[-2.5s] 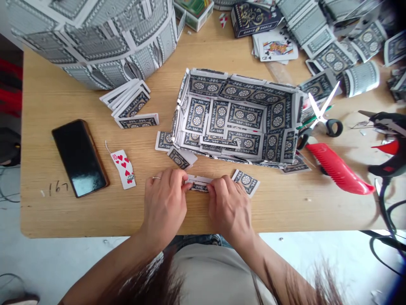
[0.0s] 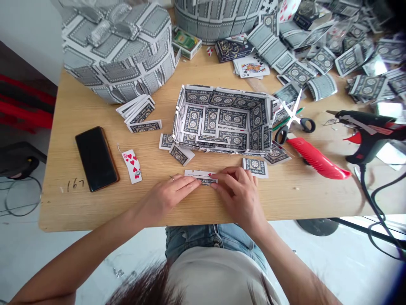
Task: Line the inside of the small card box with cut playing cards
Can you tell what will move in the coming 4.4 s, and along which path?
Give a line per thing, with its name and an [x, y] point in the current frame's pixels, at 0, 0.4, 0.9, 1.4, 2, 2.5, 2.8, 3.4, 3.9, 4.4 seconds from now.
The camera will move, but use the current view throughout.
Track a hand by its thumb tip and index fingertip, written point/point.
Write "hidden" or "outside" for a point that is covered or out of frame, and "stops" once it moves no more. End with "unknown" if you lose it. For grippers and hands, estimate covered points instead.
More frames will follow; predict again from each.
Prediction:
folded playing card strip: [201, 177] [203, 178] [222, 182] [238, 179] [272, 179] [297, 167] [280, 160] [303, 128] [336, 32] [332, 15]
black-handled scissors: [293, 118] [293, 118] [293, 118] [293, 118] [293, 118] [293, 118] [293, 118] [293, 118] [294, 118] [372, 104]
left hand: [185, 191]/[200, 182] [187, 189]/[197, 184] [221, 184]/[213, 182] [240, 185]/[225, 173] [277, 183]/[248, 166] [306, 172]/[262, 152] [276, 160]/[246, 167] [304, 123]/[272, 139] [349, 2]/[286, 57] [359, 22]/[287, 35]
right hand: [214, 182]/[211, 176] [213, 182]/[212, 178] [233, 187]/[235, 186] [252, 183]/[250, 193] [295, 184]/[284, 198] [312, 178]/[282, 177] [285, 172]/[268, 181] [321, 137]/[283, 158] [289, 131]/[297, 125] [356, 113]/[348, 121]

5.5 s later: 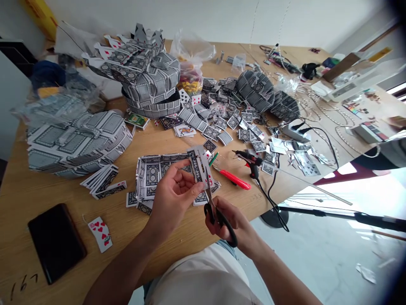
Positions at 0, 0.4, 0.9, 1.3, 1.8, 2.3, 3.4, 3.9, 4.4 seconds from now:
folded playing card strip: [200, 168] [201, 167] [199, 168] [198, 173] [199, 177] [202, 179] [199, 187] [202, 191] [202, 191]
left hand: [205, 182]/[192, 162] [205, 182]/[191, 161] [203, 181]/[191, 163] [191, 171]/[189, 186] [196, 175]/[190, 190] [199, 177]/[192, 193] [192, 173]/[187, 189] [196, 177]/[192, 192] [199, 177]/[195, 192]
right hand: [220, 232]/[214, 218] [219, 230]/[213, 219] [213, 227]/[210, 218] [208, 227]/[209, 219] [206, 221]/[208, 218] [205, 214]/[209, 215] [201, 217]/[205, 216] [204, 211]/[205, 216] [205, 206]/[205, 213]

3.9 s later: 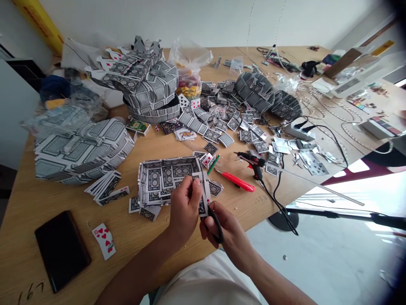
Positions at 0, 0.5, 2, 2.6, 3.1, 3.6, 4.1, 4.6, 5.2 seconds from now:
folded playing card strip: [202, 195] [203, 195] [195, 192] [191, 187] [192, 190] stops
black-handled scissors: [211, 212] [211, 208] [219, 174] [226, 206] [221, 208] [222, 207] stops
left hand: [197, 180]/[193, 196] [200, 181]/[196, 196] [197, 175]/[194, 191] [192, 178]/[195, 187] [202, 184]/[199, 196] [205, 187]/[203, 199] [206, 186]/[204, 198] [206, 185]/[203, 197] [203, 184]/[201, 196]
right hand: [205, 216]/[207, 221] [206, 210]/[207, 217] [211, 195]/[214, 176] [222, 225]/[218, 211] [225, 231]/[217, 222] [229, 222]/[218, 223] [231, 222]/[220, 224] [222, 232]/[218, 221] [225, 233]/[221, 222]

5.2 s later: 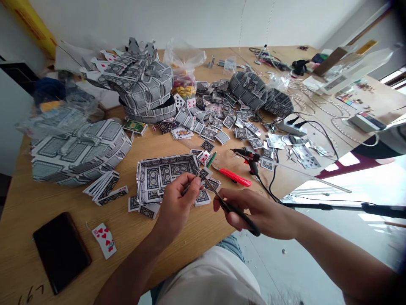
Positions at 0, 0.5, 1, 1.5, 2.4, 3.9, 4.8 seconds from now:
folded playing card strip: [192, 185] [193, 187] [193, 186] [199, 186] [198, 179] [198, 182] [202, 176]
black-handled scissors: [221, 200] [222, 200] [222, 199] [224, 199] [240, 164] [223, 155] [226, 154]
left hand: [200, 177]/[199, 190] [203, 181]/[201, 192] [204, 181]/[201, 192] [208, 180]/[203, 191] [198, 171]/[198, 180] [201, 173]/[201, 186] [210, 198]/[212, 160]
right hand: [222, 221]/[218, 214] [223, 216]/[221, 216] [225, 218]/[221, 218] [229, 210]/[223, 215] [215, 181]/[223, 177] [204, 181]/[211, 163] [208, 167]/[215, 157]

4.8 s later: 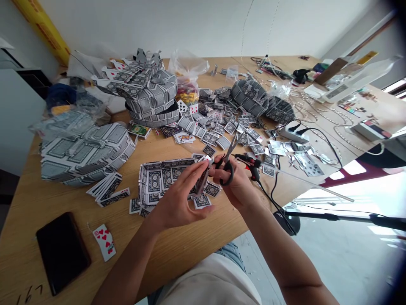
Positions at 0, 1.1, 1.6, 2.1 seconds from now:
folded playing card strip: [203, 180] [181, 183] stops
black-handled scissors: [226, 158] [224, 178] [220, 176] [219, 177]
left hand: [211, 202]/[212, 165] [193, 178]/[181, 173] [187, 178]/[178, 174] [185, 177]/[177, 176]
right hand: [208, 171]/[215, 161] [237, 172]/[231, 171] [240, 165]/[232, 170] [240, 163]/[234, 171]

